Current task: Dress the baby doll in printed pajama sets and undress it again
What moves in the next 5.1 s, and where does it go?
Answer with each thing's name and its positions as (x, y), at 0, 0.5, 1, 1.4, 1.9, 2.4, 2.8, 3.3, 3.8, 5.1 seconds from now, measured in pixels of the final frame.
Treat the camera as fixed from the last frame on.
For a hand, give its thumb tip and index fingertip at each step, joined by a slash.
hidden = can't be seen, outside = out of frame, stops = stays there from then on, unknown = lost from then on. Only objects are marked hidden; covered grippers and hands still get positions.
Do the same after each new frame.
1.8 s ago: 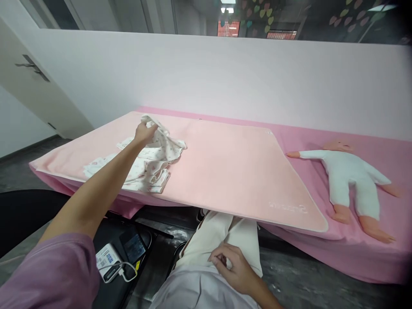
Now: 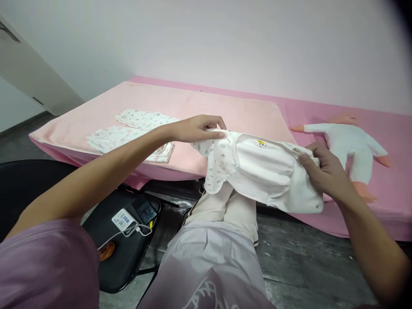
white printed baby pajama top: (261, 170) (237, 134) (236, 134) (236, 133) (238, 130) (240, 124) (238, 129) (237, 138) (237, 141) (236, 143)
left hand: (224, 140)/(222, 138) (217, 118)/(212, 116) (211, 117)/(206, 117) (210, 114)/(203, 110) (218, 139)/(216, 139) (235, 137)/(233, 134) (216, 138)/(218, 134) (217, 139)/(216, 139) (228, 129)/(232, 127) (211, 119)/(207, 121)
right hand: (301, 157)/(306, 162) (267, 124)/(269, 123) (268, 130)/(273, 130) (278, 126)/(281, 125) (261, 146)/(271, 150) (249, 140)/(248, 135) (256, 146)/(255, 145) (265, 151)/(263, 151) (238, 137)/(238, 137) (267, 130)/(271, 133)

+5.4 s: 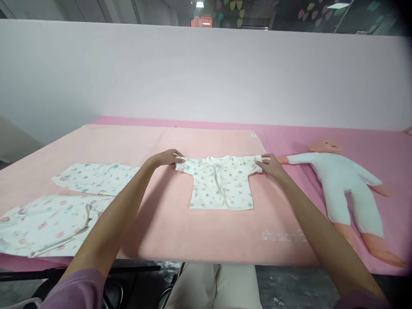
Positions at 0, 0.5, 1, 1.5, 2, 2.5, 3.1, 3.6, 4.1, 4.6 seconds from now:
left hand: (186, 163)/(184, 159) (197, 161)/(195, 153) (199, 163)/(196, 152) (182, 159)/(180, 161) (186, 162)/(186, 156) (183, 166)/(181, 160) (212, 163)/(217, 159) (216, 158)/(218, 156) (213, 156)/(211, 157) (210, 157)/(214, 155)
right hand: (255, 162)/(261, 158) (249, 164)/(249, 155) (242, 164)/(240, 160) (218, 189)/(225, 190) (218, 191)/(224, 190) (218, 191)/(226, 193) (222, 194)/(215, 187) (222, 189)/(221, 177) (223, 188)/(229, 187) (224, 188)/(232, 193)

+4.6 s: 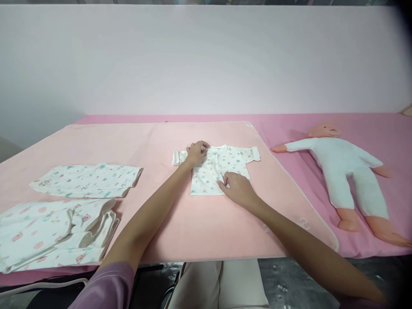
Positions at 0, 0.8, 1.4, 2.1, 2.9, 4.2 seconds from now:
left hand: (205, 150)/(208, 148) (217, 152)/(212, 155) (218, 153)/(214, 153) (195, 147)/(195, 146) (203, 161)/(205, 151) (238, 153)/(239, 150)
right hand: (220, 182)/(229, 186) (220, 182)/(229, 187) (219, 186)/(229, 190) (171, 176)/(179, 179) (213, 198)/(205, 181) (270, 178)/(270, 173)

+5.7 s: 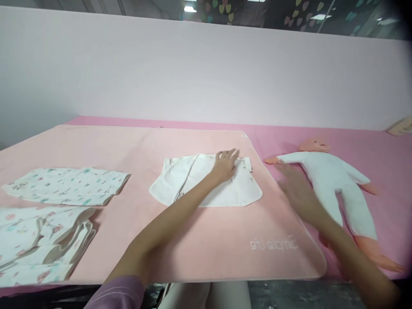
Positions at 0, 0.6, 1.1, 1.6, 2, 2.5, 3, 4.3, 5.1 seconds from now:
white printed baby pajama top: (207, 180) (202, 183) (202, 183) (202, 183) (202, 183) (197, 188) (201, 184) (200, 184) (204, 182)
baby doll with white cloth body: (332, 179) (333, 179) (262, 169) (223, 179) (213, 181) (217, 178) (220, 180) (218, 181) (222, 179)
left hand: (234, 166)/(240, 153) (293, 163)/(288, 159) (224, 148)/(223, 144) (188, 167)/(186, 154) (188, 169)/(174, 152) (189, 173)/(174, 153) (190, 173)/(182, 171) (172, 164)/(170, 165) (168, 165)/(163, 169)

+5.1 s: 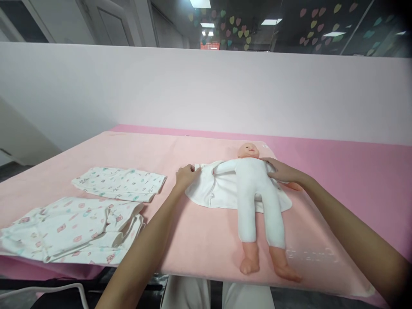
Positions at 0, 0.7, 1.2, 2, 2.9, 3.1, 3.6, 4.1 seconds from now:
white printed baby pajama top: (227, 188) (206, 184) (207, 183) (203, 180) (248, 192) (249, 192) (243, 190) (245, 188)
baby doll with white cloth body: (256, 184) (236, 180) (235, 182) (233, 184) (230, 184) (228, 183) (225, 182) (224, 183)
left hand: (199, 169)/(195, 173) (193, 172)/(194, 171) (199, 173)/(197, 168) (198, 168)/(197, 169) (222, 163)/(219, 152) (257, 177)/(256, 169) (255, 164)/(250, 158) (253, 162)/(253, 154)
right hand: (266, 174)/(257, 161) (251, 167)/(249, 163) (251, 178)/(245, 171) (248, 179)/(247, 171) (257, 183)/(262, 171) (257, 183)/(264, 169) (256, 185)/(266, 175) (258, 176)/(257, 174)

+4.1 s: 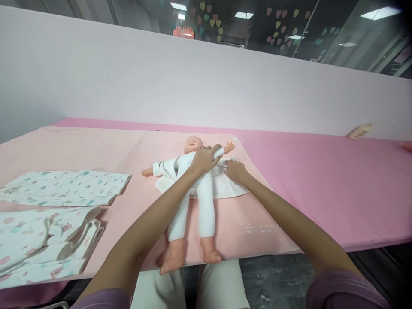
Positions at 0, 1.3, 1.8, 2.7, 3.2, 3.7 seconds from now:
white printed baby pajama top: (219, 180) (215, 178) (201, 176) (176, 172) stops
baby doll with white cloth body: (193, 178) (195, 178) (197, 176) (201, 172) stops
left hand: (220, 155)/(220, 148) (203, 156)/(212, 150) unknown
right hand: (227, 169)/(226, 167) (214, 162)/(216, 166) unknown

